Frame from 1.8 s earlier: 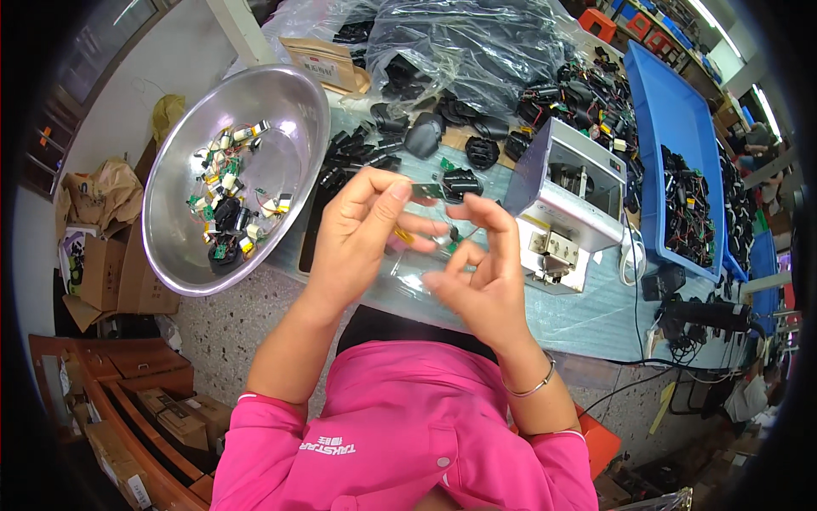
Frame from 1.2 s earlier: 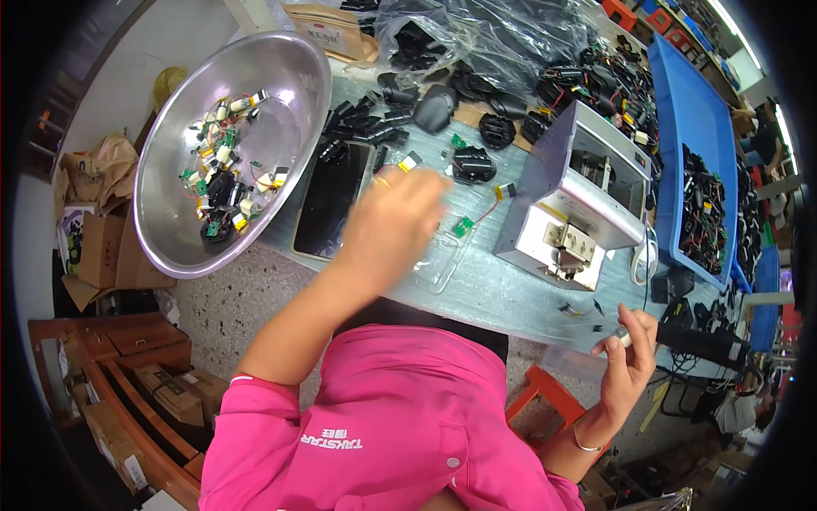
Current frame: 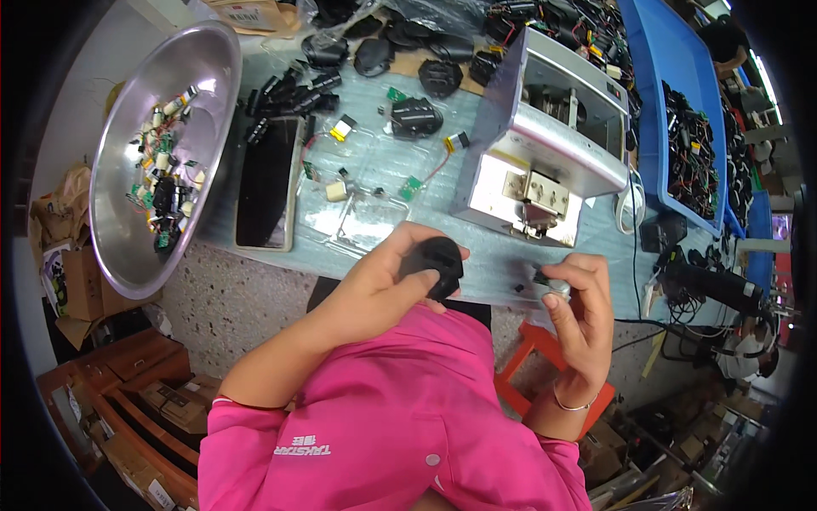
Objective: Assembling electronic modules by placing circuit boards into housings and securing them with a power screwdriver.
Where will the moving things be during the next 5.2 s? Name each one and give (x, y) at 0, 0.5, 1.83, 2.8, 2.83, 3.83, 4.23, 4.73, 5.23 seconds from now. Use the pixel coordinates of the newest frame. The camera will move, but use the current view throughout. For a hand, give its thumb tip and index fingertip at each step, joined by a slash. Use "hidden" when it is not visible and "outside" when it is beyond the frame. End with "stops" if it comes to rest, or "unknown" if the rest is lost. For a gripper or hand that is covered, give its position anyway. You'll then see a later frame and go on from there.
black oval plastic housing: (434, 266) (460, 265) (457, 269) (409, 273) (408, 274) (393, 268) (385, 260) (407, 249) (460, 253)
wired green circuit board with white motor and battery: (553, 286) (501, 286) (470, 276) (443, 281) (443, 282) (431, 275) (423, 265) (429, 256) (449, 260)
black half-cylinder plastic cover: hidden hidden hidden hidden hidden hidden hidden (458, 253) (471, 276)
left hand: (431, 273)/(443, 229) (455, 264)/(466, 230) (462, 277)/(459, 245) (437, 283)/(440, 252) (437, 284)/(440, 252) (430, 283)/(427, 242) (415, 270)/(413, 227) (409, 258)/(421, 214) (436, 266)/(456, 219)
right hand: (542, 302)/(550, 275) (490, 296)/(506, 269) (491, 294)/(523, 281) (405, 176)/(397, 162) (405, 174)/(398, 162) (363, 130)/(351, 116) (329, 125)/(331, 110) (468, 268)/(462, 248) (473, 292)/(493, 259)

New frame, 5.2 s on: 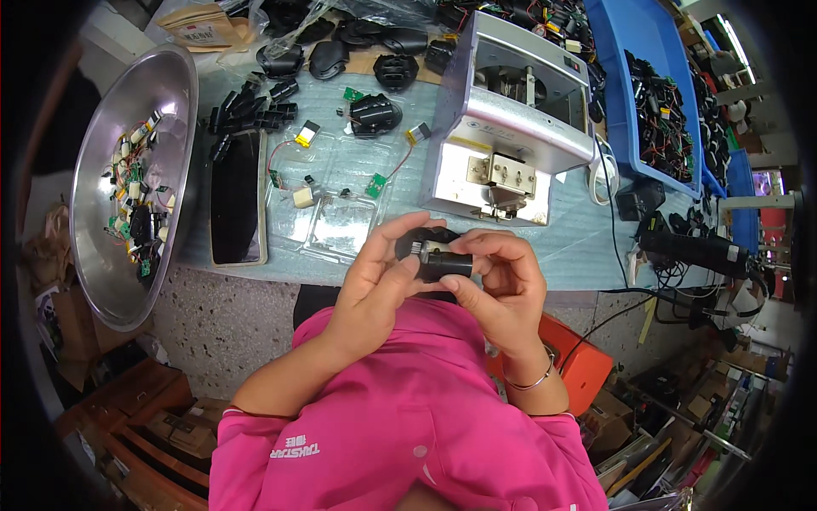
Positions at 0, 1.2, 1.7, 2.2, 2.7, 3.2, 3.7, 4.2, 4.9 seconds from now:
black oval plastic housing: (428, 245) (453, 263) (467, 265) (451, 257) (460, 249) (461, 250) (461, 250) (461, 250) (455, 256)
wired green circuit board with white motor and battery: (421, 253) (485, 272) (501, 252) (494, 245) (499, 237) stops
black half-cylinder plastic cover: (446, 266) (462, 265) (473, 265) (459, 258) (469, 250) (470, 249) (470, 248) (471, 247) (464, 254)
black power screwdriver: (696, 250) (696, 250) (696, 250) (697, 252) (666, 191) (635, 190) (628, 177) (633, 180) (586, 236)
left hand: (410, 260)/(424, 211) (449, 274)/(456, 230) (470, 283)/(477, 252) (446, 273)/(456, 254) (457, 277)/(472, 254) (452, 280)/(467, 253) (452, 281)/(466, 255) (451, 277)/(466, 254) (444, 282)/(458, 268)
right hand: (449, 282)/(464, 246) (446, 301)/(495, 225) (613, 253)/(624, 247) (701, 237)/(710, 225) (682, 244)/(715, 131) (637, 200)/(657, 131) (612, 198)/(630, 125) (618, 172)/(638, 108) (573, 239)/(610, 191)

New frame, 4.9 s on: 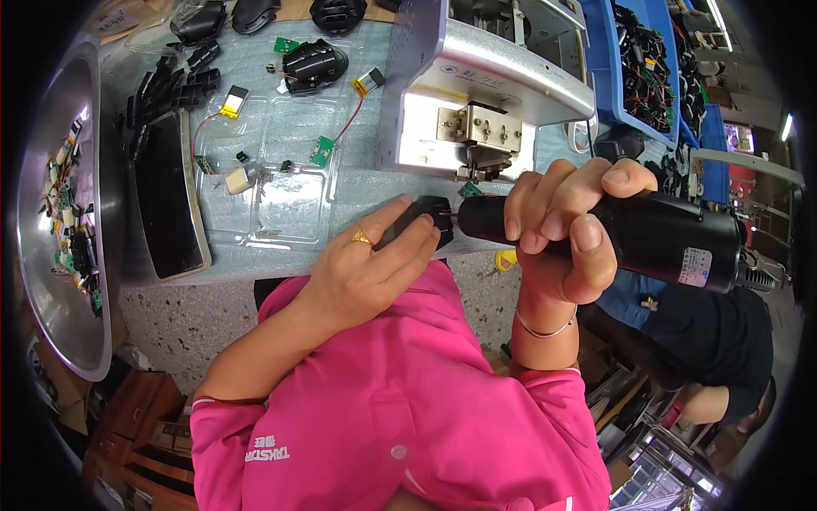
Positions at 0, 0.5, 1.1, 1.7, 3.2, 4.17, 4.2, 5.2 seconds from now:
black power screwdriver: (610, 230) (578, 215) (531, 206) (682, 234) (687, 232) (705, 234) (702, 232) (664, 246)
right hand: (587, 225)/(626, 163) (559, 223)/(590, 156) (493, 214)/(543, 187) (686, 238)/(729, 174) (726, 256)/(755, 200) (677, 263)/(719, 200) (667, 256)/(712, 194) (686, 275)/(738, 211)

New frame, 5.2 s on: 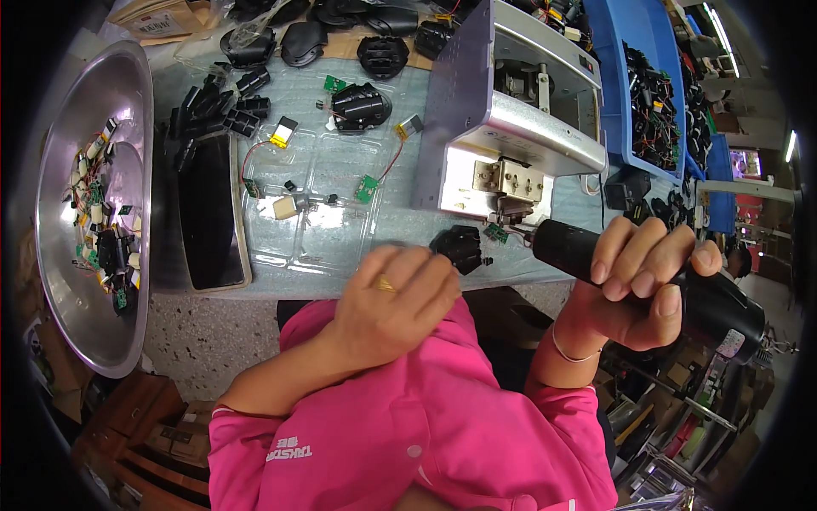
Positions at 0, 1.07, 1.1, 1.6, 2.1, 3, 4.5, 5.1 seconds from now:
black power screwdriver: (651, 281) (655, 280) (656, 280) (660, 281) (654, 276) (653, 278) (649, 277) (641, 296)
left hand: (443, 293)/(451, 271) (391, 250)/(411, 224) (391, 251)/(413, 224) (381, 239)/(376, 232) (451, 296)/(453, 270) (466, 271)/(472, 237) (465, 268)/(475, 232) (472, 269)/(467, 253)
right hand: (673, 303)/(718, 248) (683, 308)/(722, 257) (684, 308)/(722, 258) (688, 309)/(724, 258) (651, 288)/(696, 241) (664, 274)/(705, 232) (656, 272)/(700, 226) (669, 310)/(712, 248)

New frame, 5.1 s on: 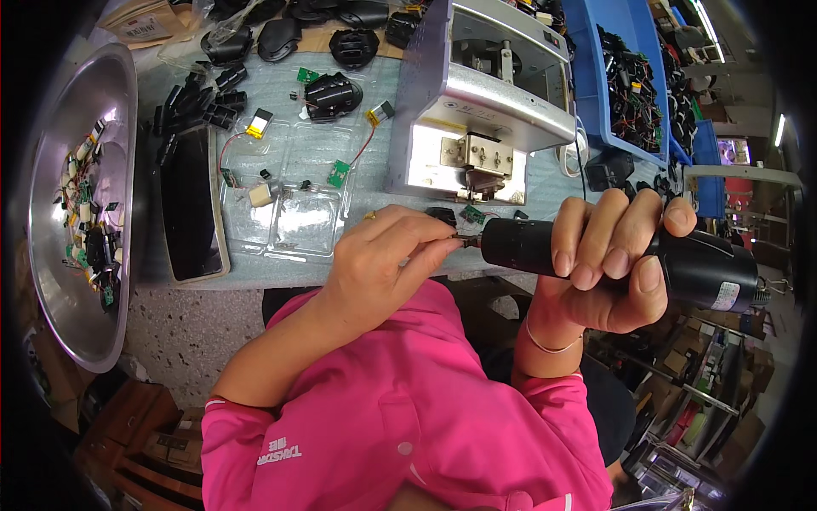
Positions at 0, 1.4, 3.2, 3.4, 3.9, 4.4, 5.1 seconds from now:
black oval plastic housing: (437, 222) (429, 230) (432, 232) (437, 236) (446, 257) (442, 250) (441, 239)
wired green circuit board with white motor and battery: (472, 215) (472, 215) (472, 215) (472, 215) (471, 235) (485, 234) (466, 234)
black half-cylinder plastic cover: hidden (439, 227) hidden (445, 234) (447, 249) (447, 243) (444, 231)
black power screwdriver: (622, 258) (574, 257) (557, 259) (605, 272) (634, 252) (629, 283) (636, 323)
left hand: (448, 249)/(441, 232) (425, 266)/(428, 230) (430, 262)/(425, 226) (432, 263)/(427, 230) (446, 277)/(430, 242) (423, 280)/(431, 224) (391, 246)/(426, 214)
right hand: (654, 271)/(694, 201) (550, 266)/(587, 201) (472, 262)/(526, 200) (587, 278)/(625, 204) (690, 292)/(666, 205) (653, 243)/(629, 207) (486, 286)/(485, 224)

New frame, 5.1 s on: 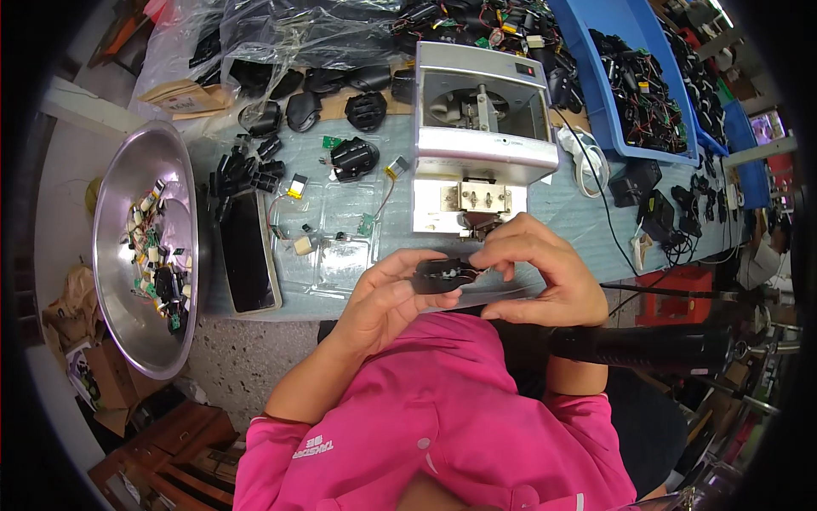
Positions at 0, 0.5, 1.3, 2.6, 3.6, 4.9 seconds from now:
black oval plastic housing: (444, 275) (425, 261) (703, 60) hidden hidden hidden
black half-cylinder plastic cover: (447, 268) (432, 258) hidden hidden hidden hidden
wired green circuit board with white motor and battery: hidden hidden hidden (189, 263) (382, 291) (455, 290)
left hand: (404, 283)/(440, 253) (382, 280)/(419, 243) (208, 407)/(223, 450) (185, 266)/(183, 244) (343, 277)/(338, 266) (397, 272)/(402, 234)
right hand: (489, 314)/(478, 259) (492, 283)/(480, 236) (696, 60)/(698, 53) (696, 256)/(703, 219) (420, 323)/(412, 274) (448, 309)/(440, 273)

